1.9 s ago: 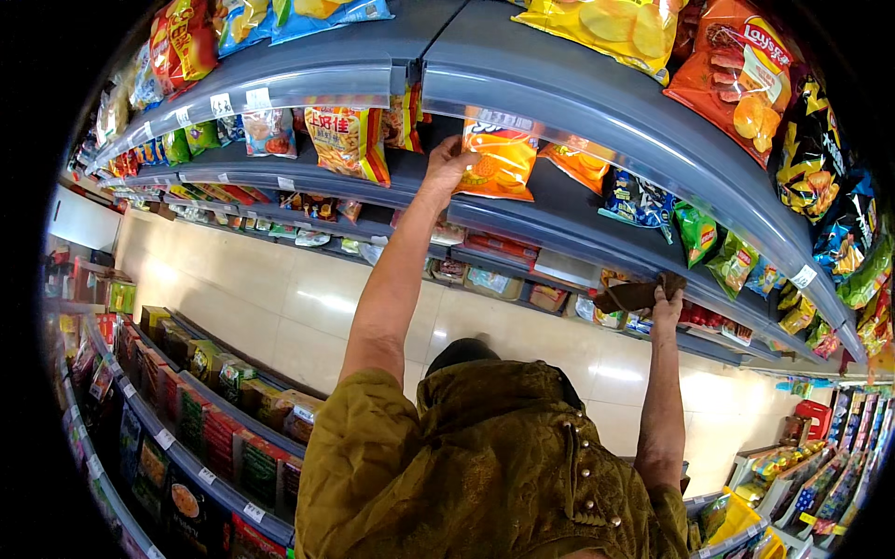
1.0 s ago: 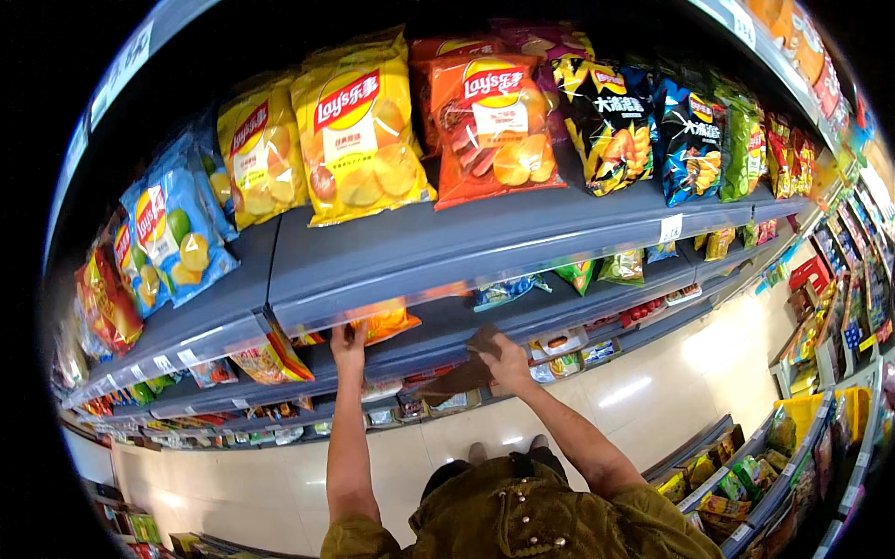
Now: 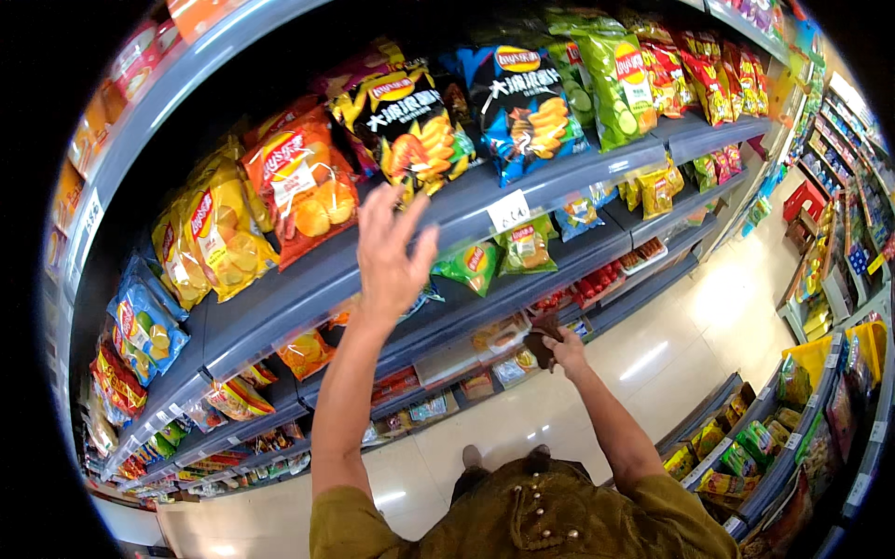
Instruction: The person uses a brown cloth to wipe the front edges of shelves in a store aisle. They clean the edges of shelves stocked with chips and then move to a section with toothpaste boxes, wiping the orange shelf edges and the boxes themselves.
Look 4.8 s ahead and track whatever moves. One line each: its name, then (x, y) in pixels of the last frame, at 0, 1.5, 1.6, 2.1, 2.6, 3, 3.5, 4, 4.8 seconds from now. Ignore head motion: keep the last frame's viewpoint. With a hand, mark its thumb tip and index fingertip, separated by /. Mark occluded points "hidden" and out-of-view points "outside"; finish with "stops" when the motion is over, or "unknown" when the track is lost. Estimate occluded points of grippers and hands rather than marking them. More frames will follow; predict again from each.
brown cloth: (541, 340) (592, 284) (591, 287) (591, 285) (593, 286) (592, 291) (591, 293) (592, 293) (602, 281)
blue and black Lay's chip bag: (523, 110) (528, 105) (522, 104) (519, 88) (537, 107) (549, 99) stops
black and yellow Lay's chip bag: (407, 130) (407, 130) (407, 130) (407, 130) (407, 130) (407, 130) (407, 131) (389, 123) (406, 124)
left hand: (427, 229)/(420, 198) (538, 158)/(484, 111) (530, 155)/(484, 116) (528, 145)/(490, 111) (518, 165)/(483, 110) (554, 162)/(526, 117) (423, 152)/(350, 148) (399, 151)/(341, 145) (395, 183)/(363, 167)
right hand: (543, 340)/(544, 337) (595, 274)/(593, 272) (595, 276)/(593, 274) (593, 277)/(590, 274) (596, 277)/(595, 275) (595, 287)/(595, 282) (595, 288)/(594, 283) (595, 284)/(596, 280) (607, 268)/(605, 266)

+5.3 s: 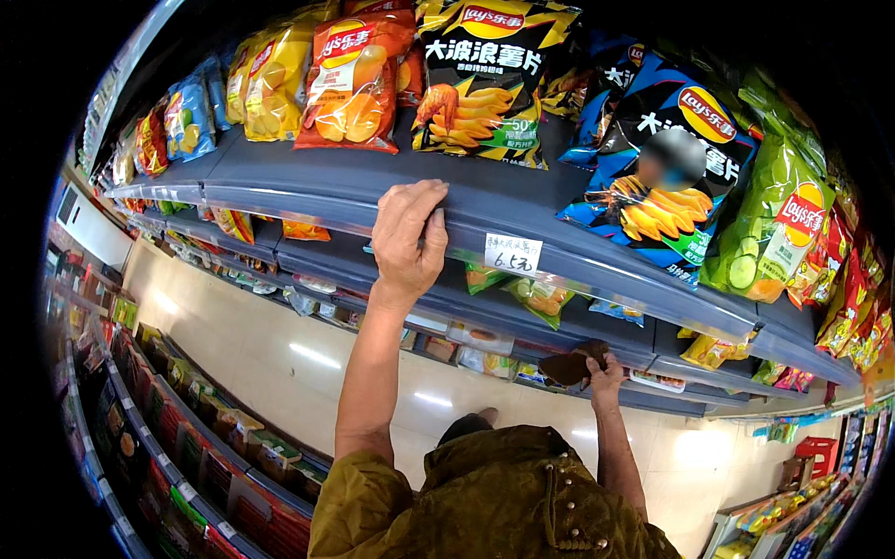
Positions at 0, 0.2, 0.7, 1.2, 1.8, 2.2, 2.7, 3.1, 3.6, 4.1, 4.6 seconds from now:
brown cloth: (572, 365) (575, 367) (604, 373) (570, 364) (602, 371) (600, 369) (576, 392) (517, 466) (523, 455) (518, 463) (473, 425)
left hand: (439, 211)/(442, 190) (439, 218)/(448, 196) (443, 222)/(450, 199) (445, 225)/(452, 203) (448, 236)/(449, 209) (441, 238)/(439, 204) (522, 393)/(531, 356) (514, 455)/(522, 444) (556, 440)/(573, 415) (500, 277)/(482, 180) (484, 115)/(446, 78)
right hand: (588, 358)/(590, 357) (598, 360)/(599, 358) (621, 363)/(625, 359) (592, 360)/(595, 354) (622, 366)/(631, 361) (628, 365)/(631, 360) (587, 397)/(591, 387) (553, 467)/(562, 459) (564, 479)/(550, 466) (490, 442)/(509, 451) (450, 403)/(471, 394)

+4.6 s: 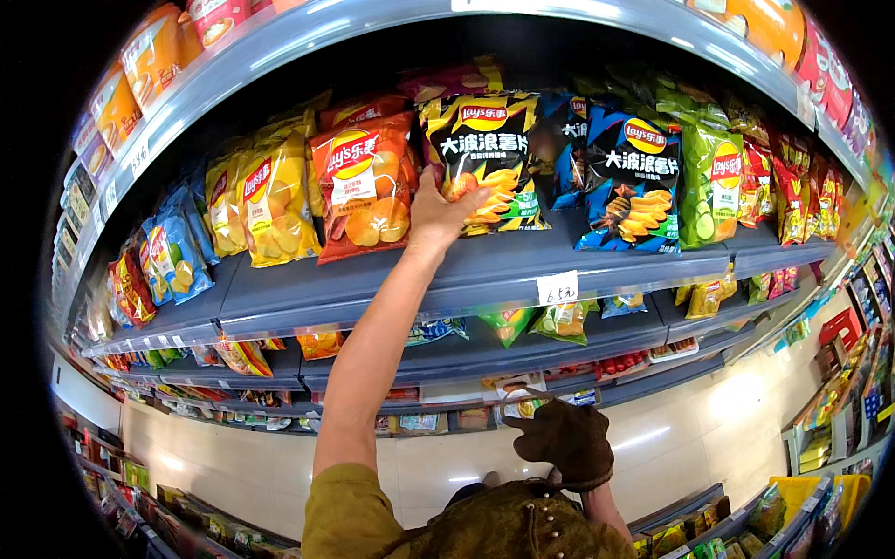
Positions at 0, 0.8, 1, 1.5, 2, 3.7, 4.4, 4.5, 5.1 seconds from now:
brown cloth: (566, 440) (586, 421) (587, 421) (599, 423) (661, 390) (710, 333) (751, 317) (753, 316) (780, 308)
black and yellow Lay's chip bag: (485, 162) (414, 158) (393, 136) (436, 154) (620, 166) hidden hidden hidden hidden
left hand: (486, 191)/(434, 168) (374, 187)/(411, 166) (363, 184)/(381, 168) (400, 173)/(377, 150) (612, 233)/(624, 210) (754, 311)/(761, 309) (763, 330)/(768, 327) (761, 334)/(765, 330) (734, 360)/(731, 356)
right hand: (540, 433)/(552, 418) (564, 418)/(567, 415) (569, 417)/(577, 413) (583, 416)/(590, 414) (648, 370)/(653, 363) (709, 324)/(714, 323) (747, 309)/(751, 307) (750, 308)/(753, 306) (777, 297)/(777, 294)

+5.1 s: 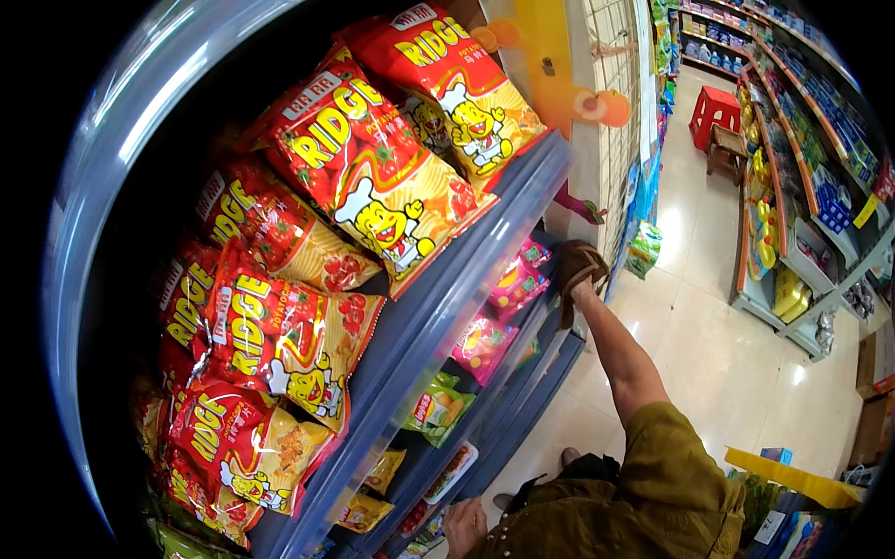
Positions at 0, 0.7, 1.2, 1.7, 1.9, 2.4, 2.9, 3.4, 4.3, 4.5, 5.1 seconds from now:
brown cloth: (576, 271) (545, 329) (492, 406) (539, 444) (563, 432) (663, 459) (705, 409) (706, 354) (769, 235) (772, 196) (818, 148)
left hand: (480, 506)/(477, 499) (479, 488)/(477, 477) (478, 476)/(482, 470) (480, 451)/(487, 450) (532, 433)/(546, 423) (672, 435)/(667, 442) (707, 379)/(695, 387) (698, 331)/(693, 335) (755, 264)/(757, 261) (773, 216)/(773, 212) (829, 166)/(829, 156)
right hand: (557, 266)/(558, 255) (528, 329)/(532, 317) (474, 404)/(479, 399) (508, 449)/(522, 434) (541, 424)/(551, 411) (653, 442)/(660, 442) (696, 391)/(705, 381) (702, 339)/(707, 328) (764, 234)/(760, 219) (768, 205)/(767, 192) (794, 181)/(793, 173)

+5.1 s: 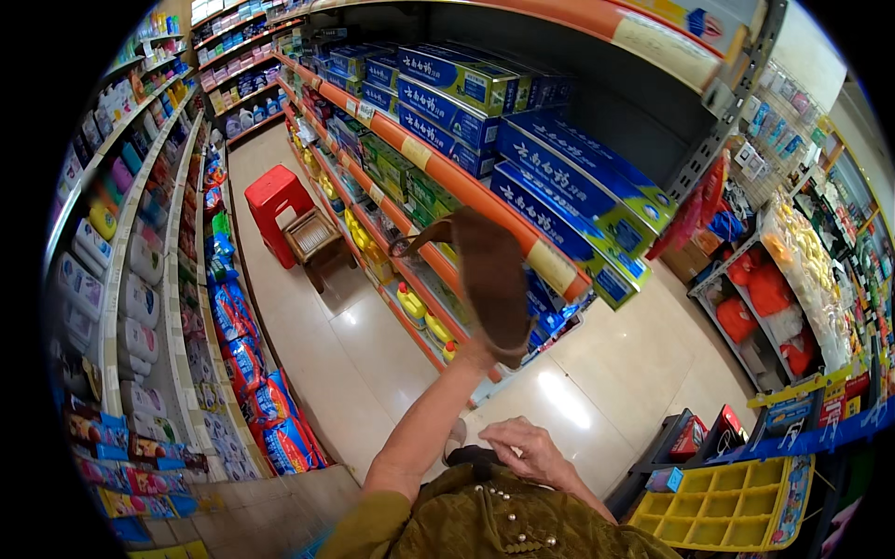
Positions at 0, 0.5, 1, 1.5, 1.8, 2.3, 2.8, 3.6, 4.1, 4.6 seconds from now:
brown cloth: (489, 279) (471, 248) (473, 253) (471, 256) (497, 282) (444, 214) (493, 246) (476, 225) (495, 247) (488, 248)
left hand: (536, 301)/(528, 280) (508, 269)/(502, 241) (499, 270)/(503, 247) (498, 289)/(492, 260) (533, 311)/(535, 279) (484, 238)/(470, 201) (521, 250)/(516, 224) (513, 243)/(503, 208) (535, 281)/(537, 242) (517, 275)/(518, 245)
right hand: (497, 446)/(485, 435) (648, 338)/(682, 312) (657, 284)/(672, 259) (671, 283)/(672, 255) (664, 305)/(676, 275) (660, 314)/(657, 287) (660, 313)/(657, 290) (660, 316)/(653, 288) (655, 307)/(649, 287) (656, 308)/(649, 287)

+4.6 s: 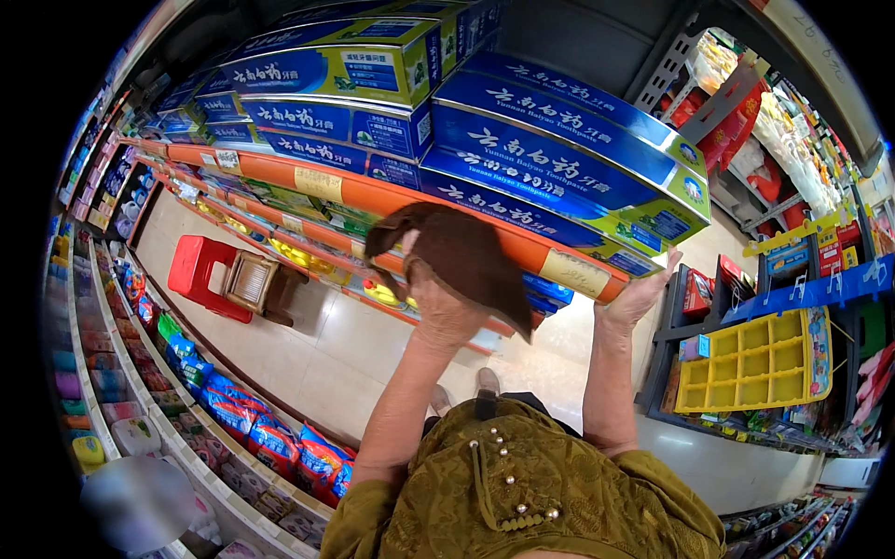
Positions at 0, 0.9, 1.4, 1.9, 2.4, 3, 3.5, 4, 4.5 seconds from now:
brown cloth: (461, 260) (554, 295) (548, 295) (545, 294) (559, 295) (530, 305) (519, 304) (526, 305) (400, 240)
left hand: (509, 274)/(497, 242) (588, 318)/(595, 287) (579, 325)/(588, 293) (576, 326)/(582, 289) (595, 320)/(599, 286) (570, 340)/(566, 294) (551, 336)/(558, 304) (556, 341)/(553, 298) (454, 244)/(417, 204)
right hand: (677, 257)/(659, 228) (687, 290)/(677, 256) (671, 288)/(662, 259) (672, 292)/(664, 266) (672, 290)/(665, 268) (668, 298)/(661, 277) (672, 303)/(660, 281) (681, 314)/(675, 291) (649, 329)/(642, 289)

